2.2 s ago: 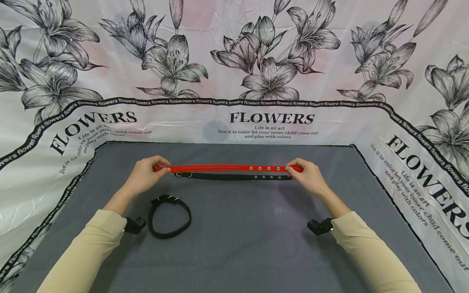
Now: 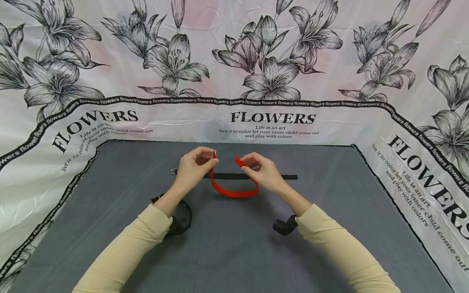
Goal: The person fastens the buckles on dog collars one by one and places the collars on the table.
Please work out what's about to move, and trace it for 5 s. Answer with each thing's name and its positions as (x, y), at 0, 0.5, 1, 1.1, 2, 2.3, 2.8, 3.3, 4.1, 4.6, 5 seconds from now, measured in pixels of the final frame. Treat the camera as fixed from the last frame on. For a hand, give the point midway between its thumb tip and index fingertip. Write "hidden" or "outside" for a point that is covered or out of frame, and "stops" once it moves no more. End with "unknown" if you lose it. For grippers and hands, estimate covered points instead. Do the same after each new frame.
red dog collar: (234, 195) (234, 193) (233, 194) (232, 194) (232, 198) (233, 198) (233, 199) (231, 201) (228, 202) (228, 198) (224, 196)
left hand: (221, 156) (230, 164) (231, 166) (231, 166) (231, 165) (232, 165) (229, 160) (226, 156) (227, 157) (230, 164) (230, 161)
right hand: (245, 165) (240, 168) (239, 169) (239, 169) (238, 169) (236, 168) (236, 166) (238, 166) (233, 164) (238, 159) (238, 159)

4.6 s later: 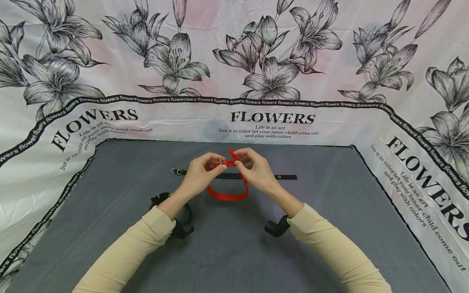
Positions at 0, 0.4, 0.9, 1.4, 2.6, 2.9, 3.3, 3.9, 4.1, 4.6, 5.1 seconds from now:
left hand: (230, 163) (230, 161) (231, 163) (232, 163) (217, 149) (217, 149) (221, 152) (221, 150) (226, 152) (231, 162) (233, 163)

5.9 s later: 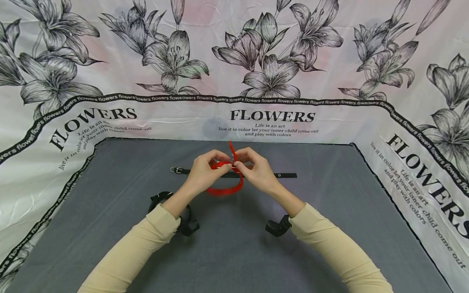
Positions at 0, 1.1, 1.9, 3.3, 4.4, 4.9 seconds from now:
right hand: (238, 159) (241, 161) (242, 155) (240, 163) (240, 169) (244, 167)

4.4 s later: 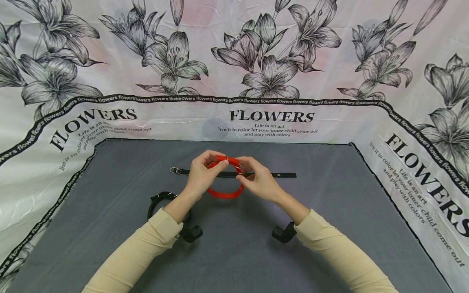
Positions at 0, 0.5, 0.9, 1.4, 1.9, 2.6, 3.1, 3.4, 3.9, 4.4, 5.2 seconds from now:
red dog collar: (225, 196) (228, 198) (231, 204) (233, 213) (234, 221) stops
left hand: (231, 159) (228, 158) (226, 168) (227, 180) (228, 189) (227, 189) (215, 176) (209, 169) (201, 170) (196, 173) (196, 170)
right hand: (240, 168) (244, 167) (248, 173) (247, 182) (246, 190) (247, 191) (254, 178) (262, 174) (271, 173) (276, 174) (277, 172)

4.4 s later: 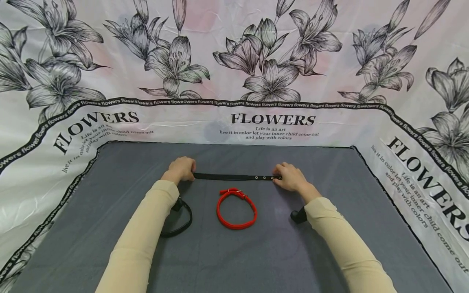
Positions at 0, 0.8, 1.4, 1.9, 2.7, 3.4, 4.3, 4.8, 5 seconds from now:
black dog collar: (233, 177) (233, 174) (234, 168) (233, 165) (234, 167) (234, 181) (237, 194) (237, 186) (237, 186)
left hand: (198, 175) (197, 172) (194, 170) (190, 166) (199, 154) (212, 145) (223, 148) (231, 153) (233, 153)
right hand: (277, 177) (278, 175) (281, 167) (285, 164) (280, 154) (261, 151) (247, 157) (241, 162) (241, 161)

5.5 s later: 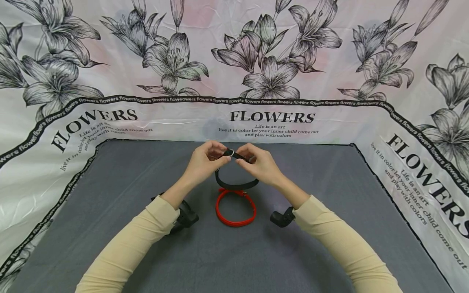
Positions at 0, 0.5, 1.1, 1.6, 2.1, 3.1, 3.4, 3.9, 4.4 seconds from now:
black dog collar: (236, 186) (235, 188) (232, 190) (234, 192) (235, 189) (226, 186) stops
left hand: (233, 154) (233, 151) (226, 144) (231, 147) (234, 158) (234, 153) (235, 152) (236, 155) (233, 153)

